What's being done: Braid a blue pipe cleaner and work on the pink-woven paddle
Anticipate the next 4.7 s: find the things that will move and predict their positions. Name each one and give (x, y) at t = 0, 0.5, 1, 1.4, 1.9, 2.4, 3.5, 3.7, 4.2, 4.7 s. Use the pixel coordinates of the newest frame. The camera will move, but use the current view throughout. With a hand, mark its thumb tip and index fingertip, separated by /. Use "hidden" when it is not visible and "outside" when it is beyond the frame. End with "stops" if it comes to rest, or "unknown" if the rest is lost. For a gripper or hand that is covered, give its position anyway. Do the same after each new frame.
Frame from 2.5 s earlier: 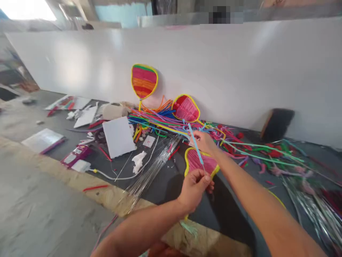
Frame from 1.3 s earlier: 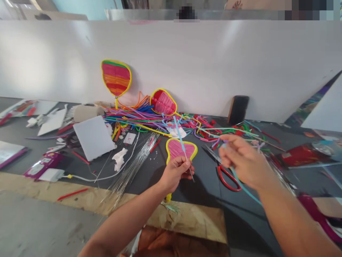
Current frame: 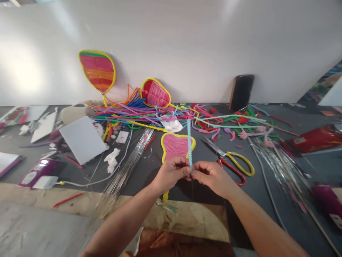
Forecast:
wire wrapped in blue pipe cleaner: (190, 153) (187, 152) (186, 154) (184, 151) (181, 153) (182, 152) (180, 154) (186, 151) (182, 152) (181, 150)
left hand: (195, 169)/(190, 167) (194, 170)/(191, 172) (192, 169)/(189, 173) (191, 167)/(188, 169) (191, 169)/(188, 171) (191, 168)/(187, 169) (191, 168)/(187, 171) (190, 168)/(189, 171) (191, 167)/(188, 172) (190, 164)/(189, 168)

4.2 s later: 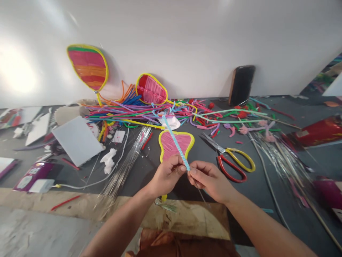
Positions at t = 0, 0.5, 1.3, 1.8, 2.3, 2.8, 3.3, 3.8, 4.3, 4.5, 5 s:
right hand: (190, 169)/(192, 179) (191, 169)/(190, 173) (189, 169)/(188, 175) (186, 167)/(186, 176) (192, 168)/(193, 174) (194, 168)/(190, 170) (191, 168)/(192, 176) (188, 167)/(190, 177) (189, 168)/(186, 173) (188, 168)/(186, 176) (187, 169)/(188, 179)

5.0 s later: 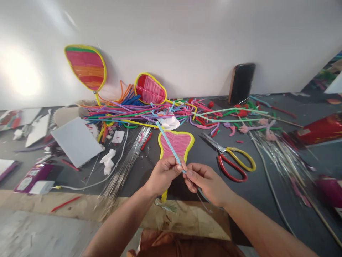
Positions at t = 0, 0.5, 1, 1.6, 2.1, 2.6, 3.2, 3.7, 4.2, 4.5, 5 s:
left hand: (186, 167)/(186, 172) (186, 164)/(179, 170) (186, 165)/(184, 172) (187, 165)/(181, 170) (186, 163)/(182, 170) (185, 166)/(185, 172) (184, 163)/(178, 171) (185, 166)/(185, 172) (187, 164)/(179, 170) (183, 162)/(179, 170) (186, 164)/(186, 169)
right hand: (186, 169)/(187, 180) (189, 170)/(187, 174) (186, 170)/(187, 180) (189, 171)/(187, 174) (189, 168)/(188, 172) (186, 171)/(187, 181) (189, 171)/(186, 173) (186, 170)/(186, 180) (190, 171)/(189, 176) (188, 171)/(185, 177) (186, 170)/(188, 181)

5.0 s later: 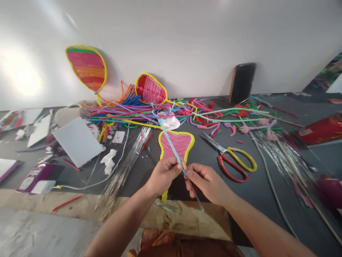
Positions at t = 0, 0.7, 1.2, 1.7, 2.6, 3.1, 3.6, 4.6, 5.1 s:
wire wrapped in blue pipe cleaner: (174, 148) (173, 148) (174, 148) (177, 147) (170, 146) (171, 146) (170, 143) (168, 146) (168, 143)

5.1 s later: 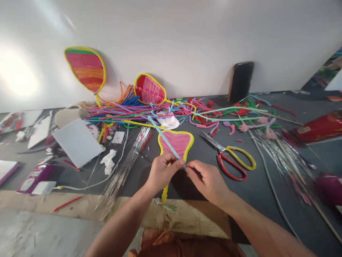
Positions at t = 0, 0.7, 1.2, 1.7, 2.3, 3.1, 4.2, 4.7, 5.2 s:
wire wrapped in blue pipe cleaner: (168, 143) (169, 144) (170, 143) (148, 139) (142, 142) (119, 177) (153, 147) (180, 242) (154, 160)
light blue pipe cleaner: hidden hidden (191, 170) (209, 183) (212, 187) (206, 186) (205, 167) (217, 191) (212, 154)
left hand: (184, 160)/(179, 166) (183, 162)/(182, 168) (181, 158)/(180, 163) (171, 155)/(171, 159) (171, 158)/(173, 161) (172, 165)/(176, 170) (183, 167)/(184, 168) (187, 210)/(194, 210) (174, 167)/(171, 168)
right hand: (187, 169)/(186, 173) (184, 171)/(188, 182) (191, 161)/(188, 171) (187, 172)/(190, 177) (187, 162)/(189, 174) (187, 163)/(187, 169) (217, 151)/(213, 143) (233, 169)/(224, 163) (205, 186)/(201, 177)

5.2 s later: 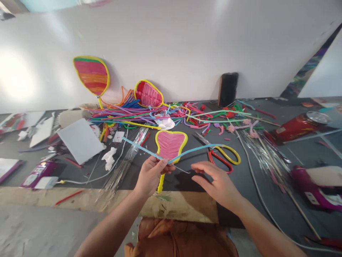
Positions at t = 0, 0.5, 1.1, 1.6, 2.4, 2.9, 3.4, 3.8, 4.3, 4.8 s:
wire wrapped in blue pipe cleaner: (151, 153) (166, 151) (169, 152) (170, 155) (178, 154) (181, 147) (206, 153) (201, 157) stops
light blue pipe cleaner: (200, 148) (203, 162) (221, 172) (226, 176) (219, 186) (201, 174) (210, 202) (205, 204) (199, 206) (199, 207)
left hand: (169, 158)/(166, 161) (181, 165)/(179, 164) (182, 169)/(180, 171) (184, 171)/(180, 175) (192, 178)/(187, 177) (190, 176)/(188, 178) (192, 192)/(195, 191) (188, 192)/(187, 193) (188, 197)/(191, 200) (187, 197)/(191, 195)
right hand: (195, 175)/(192, 168) (189, 180)/(187, 184) (185, 187)/(183, 187) (187, 189)/(184, 192) (190, 192)/(189, 197) (200, 174)/(198, 171) (202, 158)/(202, 161) (197, 161)/(199, 165) (193, 167)/(195, 170) (193, 167)/(194, 171)

